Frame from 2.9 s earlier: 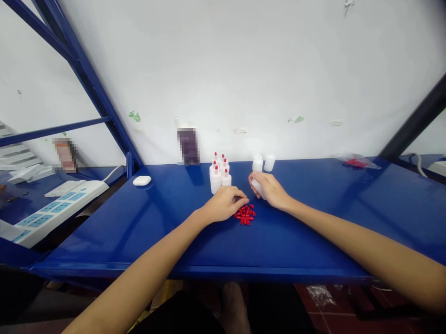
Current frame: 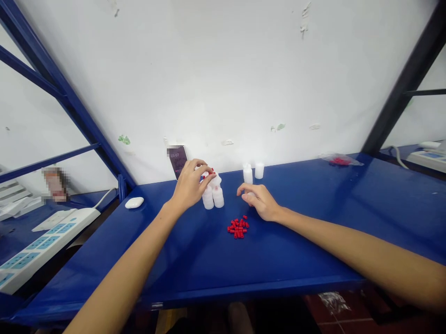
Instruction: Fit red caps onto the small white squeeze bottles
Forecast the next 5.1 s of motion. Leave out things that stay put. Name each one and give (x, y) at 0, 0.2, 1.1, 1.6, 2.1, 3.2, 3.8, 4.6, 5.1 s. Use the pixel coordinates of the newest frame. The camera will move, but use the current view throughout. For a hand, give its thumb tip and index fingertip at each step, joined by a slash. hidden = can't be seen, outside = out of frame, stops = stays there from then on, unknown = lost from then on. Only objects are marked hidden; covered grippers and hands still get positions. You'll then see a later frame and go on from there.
small white squeeze bottle: hidden hidden (245, 196) (246, 198) (243, 203) (245, 202) (240, 204) (238, 202) hidden
small red cap: hidden hidden hidden hidden hidden (232, 218) (225, 207) (232, 203) hidden
left hand: (214, 174)/(212, 175) (214, 174)/(214, 176) (227, 221)/(239, 219) (232, 222)/(238, 220) (233, 219)/(238, 219) (230, 219)/(238, 220) (228, 209)/(228, 209) (233, 207)/(237, 205) (233, 210)/(239, 202)
right hand: (241, 195)/(239, 198) (242, 194)/(240, 199) (240, 190)/(235, 192) (240, 190)/(241, 202) (238, 196)/(245, 207) (240, 193)/(243, 206) (238, 208)/(235, 206) (233, 204)/(238, 210) (231, 206)/(231, 211)

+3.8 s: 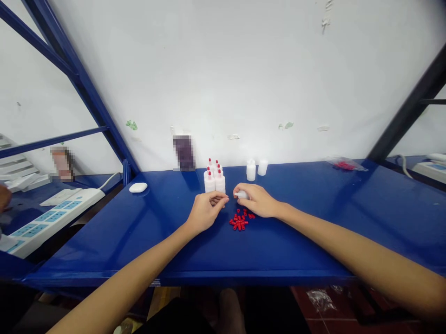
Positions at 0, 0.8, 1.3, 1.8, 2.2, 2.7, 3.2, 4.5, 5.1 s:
small white squeeze bottle: (242, 196) (241, 193) hidden hidden hidden hidden (211, 212) (211, 204) (211, 201)
small red cap: (227, 198) (236, 193) hidden hidden hidden hidden (213, 209) (210, 198) (210, 196)
left hand: (230, 200)/(230, 200) (235, 198)/(240, 196) (235, 201)/(241, 194) (238, 202)/(242, 195) (239, 204)/(246, 197) (240, 201)/(244, 200) (216, 210)/(209, 217) (214, 213)/(220, 209) (225, 224)/(231, 221)
right hand: (240, 199)/(236, 197) (235, 195)/(240, 202) (233, 197)/(232, 202) (238, 197)/(234, 203) (239, 200)/(235, 206) (236, 196)/(238, 199) (243, 190)/(245, 197) (247, 185)/(245, 196) (245, 187)/(246, 199)

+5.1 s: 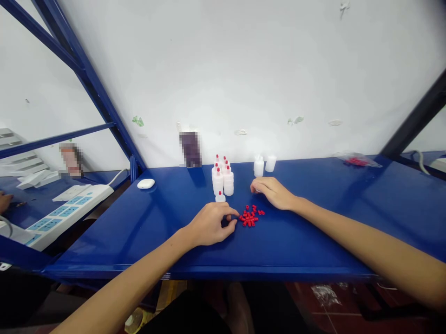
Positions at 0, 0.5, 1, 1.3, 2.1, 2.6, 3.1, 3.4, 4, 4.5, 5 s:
small white squeeze bottle: (259, 189) hidden hidden hidden (219, 187) (218, 189) (220, 195) hidden hidden hidden hidden
small white squeeze bottle: hidden hidden hidden hidden hidden (272, 189) (260, 199) (256, 201) (253, 195) hidden hidden
small red cap: (240, 218) (238, 208) hidden hidden (214, 189) (218, 186) hidden hidden hidden hidden hidden
left hand: (234, 220)/(240, 217) (237, 211)/(240, 208) (249, 206)/(253, 206) (250, 208)/(255, 206) (220, 186)/(220, 193) (222, 188)/(220, 188) (226, 192)/(226, 193) (236, 206)/(240, 207) (237, 203)/(240, 201) (241, 207)/(246, 205) (244, 208)/(249, 205)
right hand: (254, 184)/(255, 195) (253, 189)/(263, 200) (247, 203)/(256, 212) (246, 206)/(256, 214) (254, 192)/(253, 196) (259, 187)/(260, 192) (252, 203)/(251, 205) (248, 206)/(248, 207) (243, 196)/(240, 203) (242, 208)/(240, 202) (247, 209)/(236, 199)

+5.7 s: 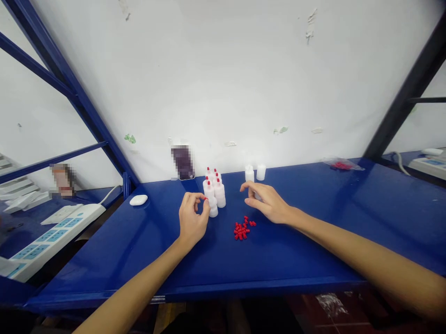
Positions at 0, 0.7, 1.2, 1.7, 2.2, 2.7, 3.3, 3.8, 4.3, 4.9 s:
small white squeeze bottle: (249, 175) (249, 175) (249, 177) (256, 184) (257, 188) (252, 196) (242, 210) (242, 210) (241, 210) (226, 213)
small red cap: hidden hidden hidden hidden (239, 226) (232, 217) (230, 211) hidden hidden hidden
left hand: (205, 201)/(206, 200) (210, 200)/(211, 201) (206, 202)/(209, 202) (228, 225)/(237, 222) (234, 226)/(241, 224) (231, 221)/(233, 219) (228, 216)/(229, 215) (228, 217)/(232, 216) (229, 219)/(233, 215) (225, 215)/(222, 220)
right hand: (245, 199)/(242, 194) (255, 159)/(251, 152) (249, 167)/(244, 161) (256, 176)/(249, 173) (254, 180)/(247, 181) (246, 192)/(240, 190) (239, 214)/(237, 214) (230, 214)/(241, 217) (229, 216)/(242, 219) (237, 198)/(246, 208)

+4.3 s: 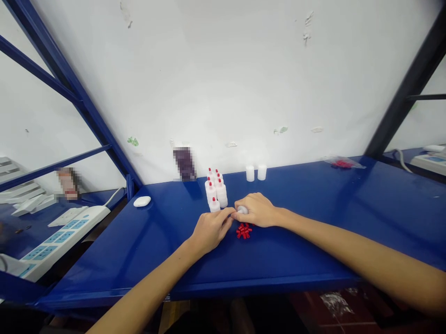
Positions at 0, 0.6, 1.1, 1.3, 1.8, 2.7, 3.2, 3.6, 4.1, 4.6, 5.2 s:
small white squeeze bottle: (242, 210) (227, 213) (226, 214) (226, 214) (226, 213) stops
small white squeeze bottle: hidden hidden (255, 196) (254, 195) (250, 195) (249, 195) (248, 196) (247, 201) (245, 204) (244, 204) (243, 209)
left hand: (231, 219)/(235, 215) (227, 214)/(224, 220) (229, 222)/(220, 231) (231, 226)/(220, 233) (231, 225)/(228, 232) (234, 231)/(244, 228) (233, 230)/(244, 227) (234, 227)/(242, 224) (237, 227)/(244, 225) (233, 225)/(242, 216) (229, 215)/(233, 214)
right hand: (231, 215)/(244, 218) (238, 198)/(248, 207) (248, 188)/(244, 192) (247, 191)/(242, 191) (245, 195)/(241, 195) (244, 196)/(238, 194) (243, 198)/(240, 198) (241, 204)/(238, 201) (240, 207)/(234, 205) (240, 206)/(234, 205) (241, 213)/(237, 212)

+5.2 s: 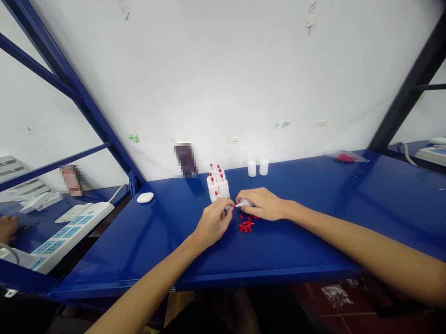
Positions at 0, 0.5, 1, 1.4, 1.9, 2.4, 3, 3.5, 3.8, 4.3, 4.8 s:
small white squeeze bottle: (245, 203) (245, 205) (248, 204) (248, 205) (221, 188) (220, 191) (217, 195) (217, 195) (217, 195) (217, 195) hidden
small white squeeze bottle: hidden hidden hidden hidden (253, 196) (260, 188) (253, 192) (248, 194) (246, 200) (249, 205) (231, 194)
small red cap: (233, 206) (236, 207) (228, 197) (221, 190) (213, 181) (214, 186) (215, 189) (215, 189) (215, 189) (215, 189) hidden
small red cap: hidden hidden hidden hidden (241, 217) (241, 217) (241, 217) (238, 210) (237, 202) (230, 196) (223, 189)
left hand: (231, 209)/(235, 208) (235, 211)/(237, 207) (236, 214)/(242, 207) (239, 214)/(242, 208) (214, 187)/(214, 190) (214, 189)/(215, 187) (235, 220)/(245, 212) (238, 212)/(241, 211) (238, 206)/(239, 204) (242, 212)/(246, 209) (226, 193)/(227, 192)
right hand: (243, 207)/(239, 207) (243, 209)/(241, 208) (238, 208)/(247, 210) (239, 209)/(250, 211) (240, 200)/(250, 202) (254, 187)/(257, 192) (248, 181)/(247, 193) (244, 191)/(243, 200) (245, 200)/(245, 207) (238, 208)/(248, 213) (242, 199)/(236, 198)

